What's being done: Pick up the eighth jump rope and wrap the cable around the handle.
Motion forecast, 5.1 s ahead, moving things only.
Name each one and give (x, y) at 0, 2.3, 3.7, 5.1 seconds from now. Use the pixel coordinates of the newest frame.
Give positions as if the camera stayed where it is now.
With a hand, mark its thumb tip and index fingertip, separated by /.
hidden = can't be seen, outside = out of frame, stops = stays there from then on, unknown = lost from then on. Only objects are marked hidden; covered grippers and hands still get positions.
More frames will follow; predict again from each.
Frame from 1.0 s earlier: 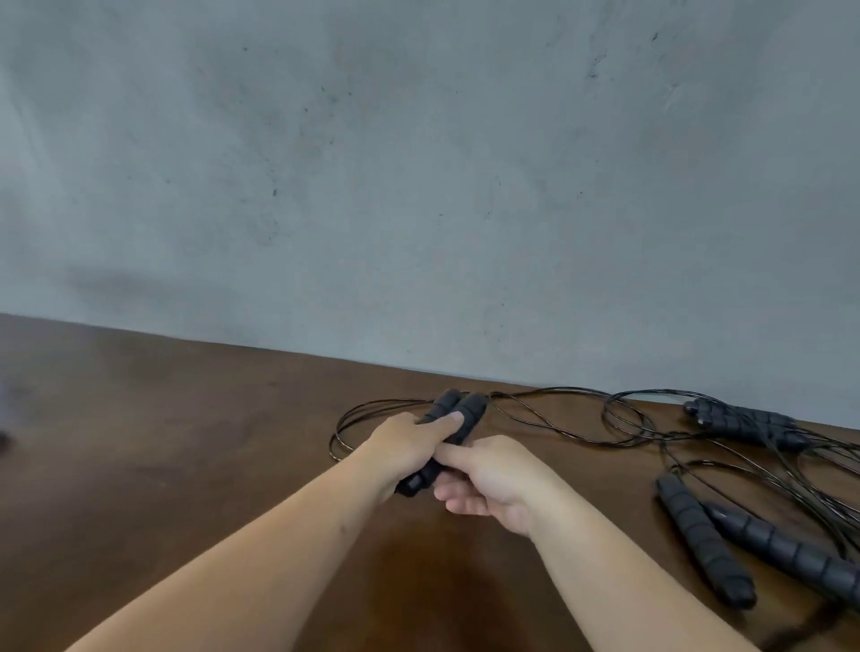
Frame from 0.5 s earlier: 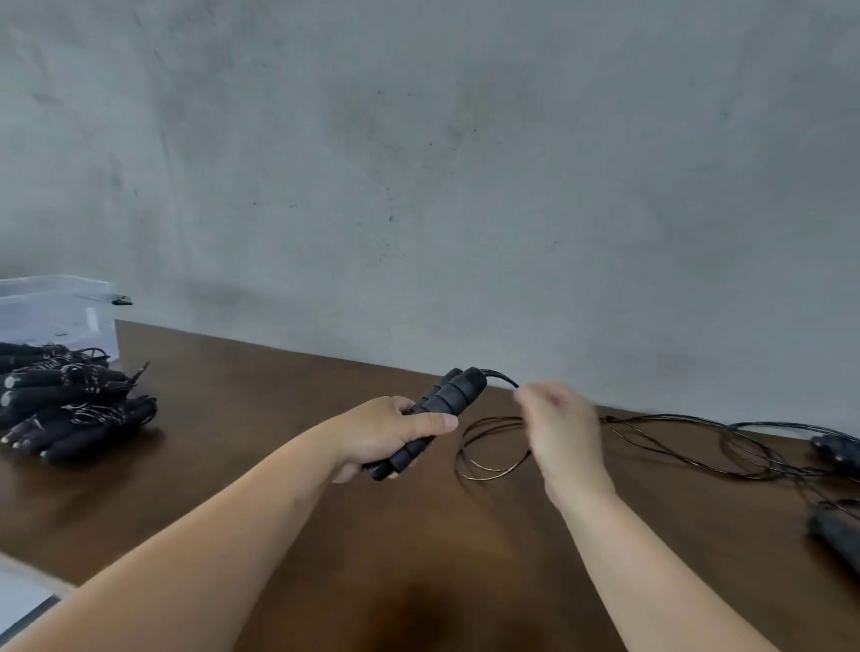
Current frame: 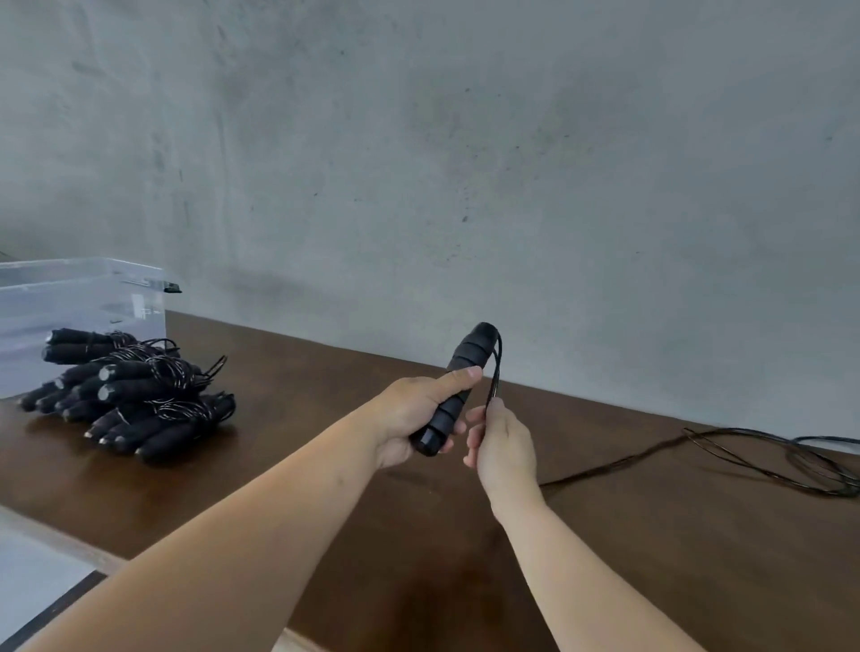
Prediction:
black jump rope with foam handles: (457, 387) (392, 353) (404, 351) (411, 358)
left hand: (484, 373)/(470, 397) (388, 373)/(391, 370) (399, 372)/(407, 344) (399, 374)/(410, 345)
right hand: (497, 399)/(465, 421) (397, 371)/(384, 379) (405, 373)/(393, 387) (412, 391)/(421, 406)

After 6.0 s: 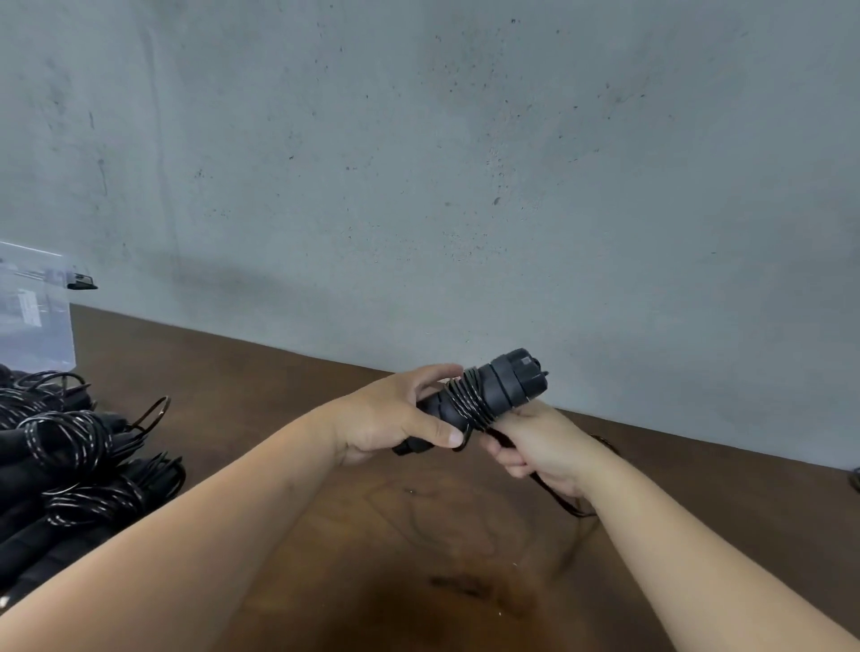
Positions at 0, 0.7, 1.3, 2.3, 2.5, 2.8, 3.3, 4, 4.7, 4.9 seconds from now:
black jump rope with foam handles: (470, 401) (460, 470) (473, 411) (483, 515) (476, 478) (464, 442) (457, 412) (449, 420) (452, 435) (446, 435)
left hand: (460, 447)/(470, 382) (428, 489)/(472, 459) (462, 455)/(485, 410) (441, 534)/(490, 504) (436, 510)/(509, 471) (439, 473)/(503, 449) (445, 440)/(477, 414) (484, 387)/(485, 388) (477, 390)/(474, 411) (468, 387)/(470, 421)
right hand: (477, 418)/(472, 434) (480, 464)/(498, 448) (495, 384)/(487, 409) (502, 507)/(501, 485) (493, 450)/(492, 445) (482, 409)/(480, 408) (503, 382)/(480, 390) (485, 372)/(472, 415) (493, 382)/(505, 380) (494, 376)/(487, 366)

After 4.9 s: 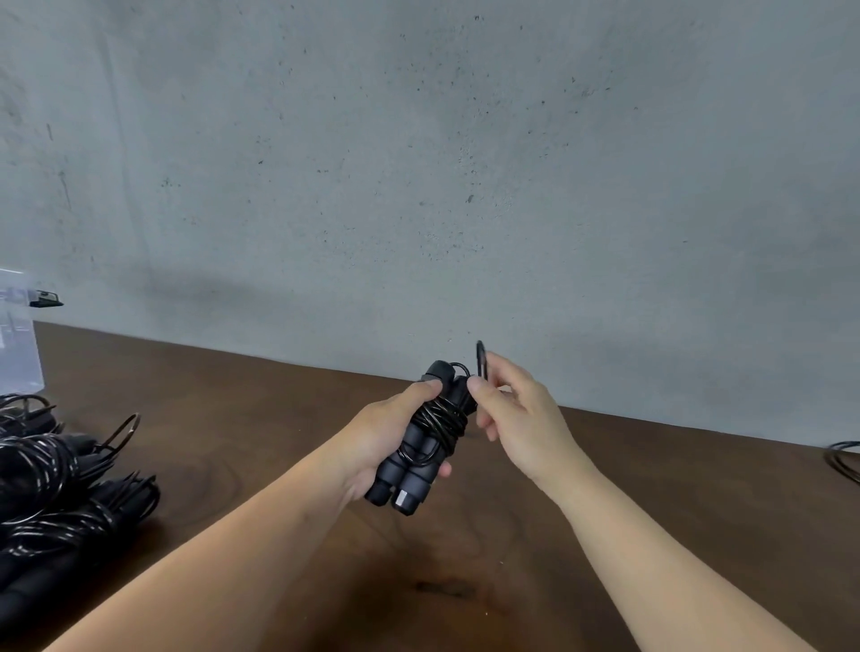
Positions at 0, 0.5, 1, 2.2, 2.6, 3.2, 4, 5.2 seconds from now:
black jump rope with foam handles: (426, 437) (413, 434) (414, 432) (418, 427) (421, 439) (425, 446) (381, 408) (156, 552)
left hand: (445, 387)/(451, 422) (427, 388)/(440, 423) (426, 388)/(439, 425) (445, 390)/(439, 402) (449, 404)/(444, 410) (458, 415)/(445, 423) (354, 381)/(364, 374) (113, 538)/(143, 497)
right hand: (471, 375)/(464, 366) (480, 374)/(483, 376) (467, 403)/(476, 404) (464, 377)/(455, 376) (469, 388)/(467, 395) (453, 373)/(458, 375) (376, 393)/(373, 409) (172, 550)/(186, 553)

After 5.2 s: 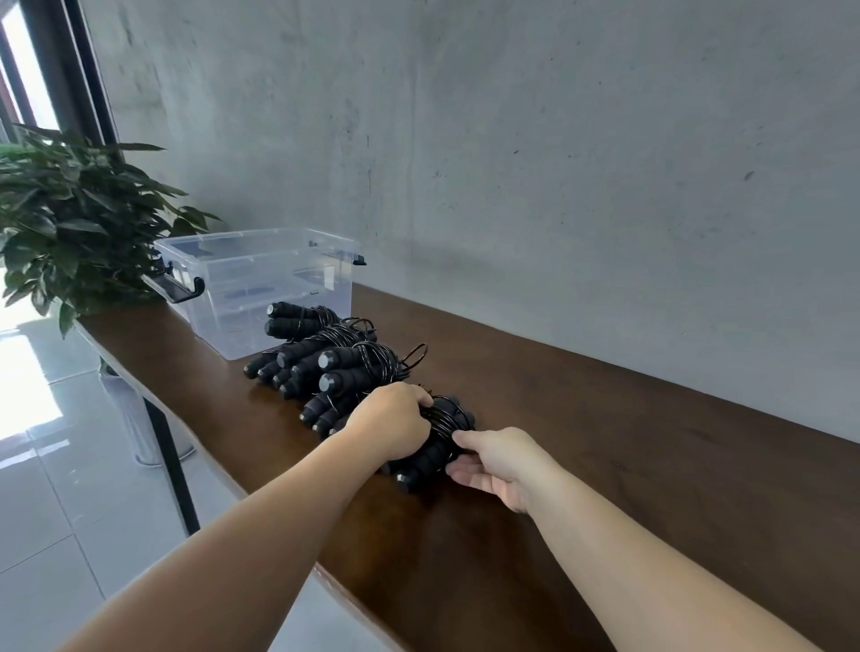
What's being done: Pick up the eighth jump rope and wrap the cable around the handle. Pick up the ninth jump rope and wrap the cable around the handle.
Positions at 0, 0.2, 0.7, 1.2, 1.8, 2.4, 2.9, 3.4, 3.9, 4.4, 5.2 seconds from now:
black jump rope with foam handles: (433, 441) (436, 439) (449, 434) stops
black jump rope with foam handles: hidden hidden hidden hidden hidden hidden hidden outside outside outside (827, 458)
left hand: (422, 419)/(434, 399) (428, 414)/(431, 400) (512, 368)/(492, 399) outside unknown
right hand: (451, 441)/(455, 448) (453, 438)/(457, 448) (527, 400)/(517, 431) outside unknown

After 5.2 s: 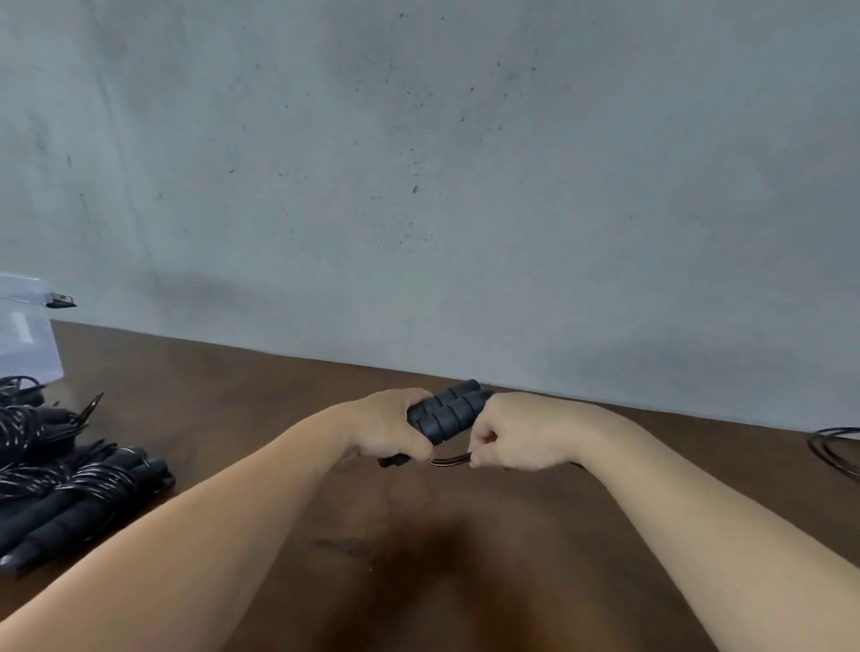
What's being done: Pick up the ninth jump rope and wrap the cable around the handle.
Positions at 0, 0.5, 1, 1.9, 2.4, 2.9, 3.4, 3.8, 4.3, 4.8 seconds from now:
black jump rope with foam handles: (437, 419) (451, 431) (394, 364) (417, 411) (404, 403) (395, 449) (394, 381) (386, 441) (393, 444) (407, 391)
left hand: (431, 457)/(443, 422) (432, 472)/(445, 442) (385, 399)/(374, 369) (393, 456)/(418, 414) (387, 424)/(400, 399) (356, 488)/(411, 447) (381, 424)/(403, 366) (363, 450)/(415, 416) (357, 492)/(417, 433) (395, 436)/(412, 363)
right hand: (467, 452)/(473, 468) (426, 397)/(439, 394) (390, 421)/(377, 449) (411, 385)/(409, 384) (405, 444)/(418, 471) (402, 417)/(413, 410) (407, 412)/(394, 435) (397, 458)/(410, 468) (399, 408)/(411, 412) (435, 398)/(414, 431)

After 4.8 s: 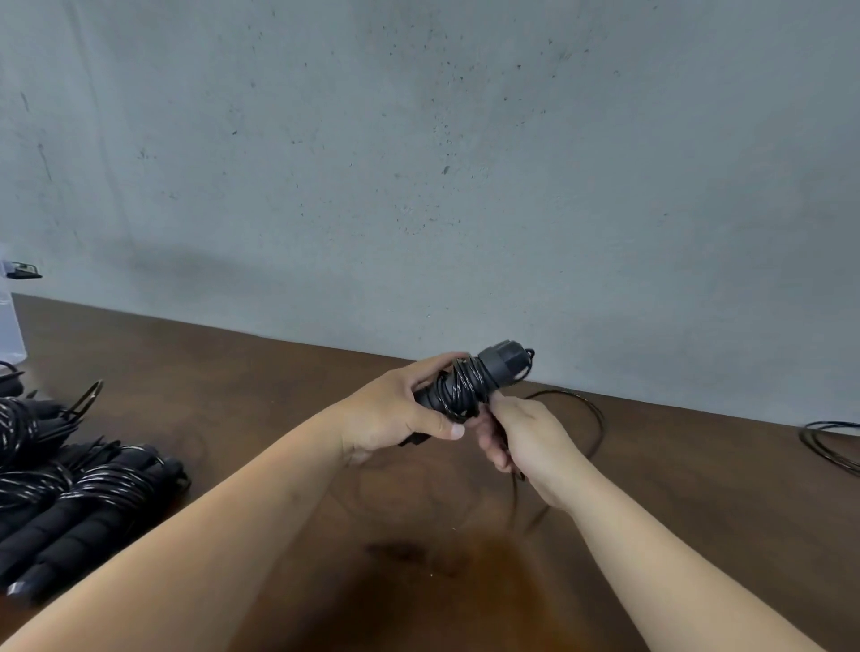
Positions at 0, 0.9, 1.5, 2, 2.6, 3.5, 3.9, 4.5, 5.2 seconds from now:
black jump rope with foam handles: (464, 387) (471, 475) (475, 405) (439, 385) (476, 479) (457, 404) (448, 400) (442, 415) (438, 416)
left hand: (459, 436)/(471, 358) (444, 513)/(483, 467) (477, 451)/(482, 397) (455, 407)/(445, 377) (447, 499)/(477, 463) (479, 399)/(483, 397) (471, 394)/(466, 387) (458, 395)/(462, 396) (448, 389)/(461, 404)
right hand: (491, 395)/(471, 430) (446, 442)/(472, 429) (483, 399)/(478, 412) (465, 433)/(477, 462) (469, 449)/(480, 435) (476, 414)/(469, 434) (493, 412)/(487, 394) (483, 387)/(482, 372) (495, 382)/(495, 370)

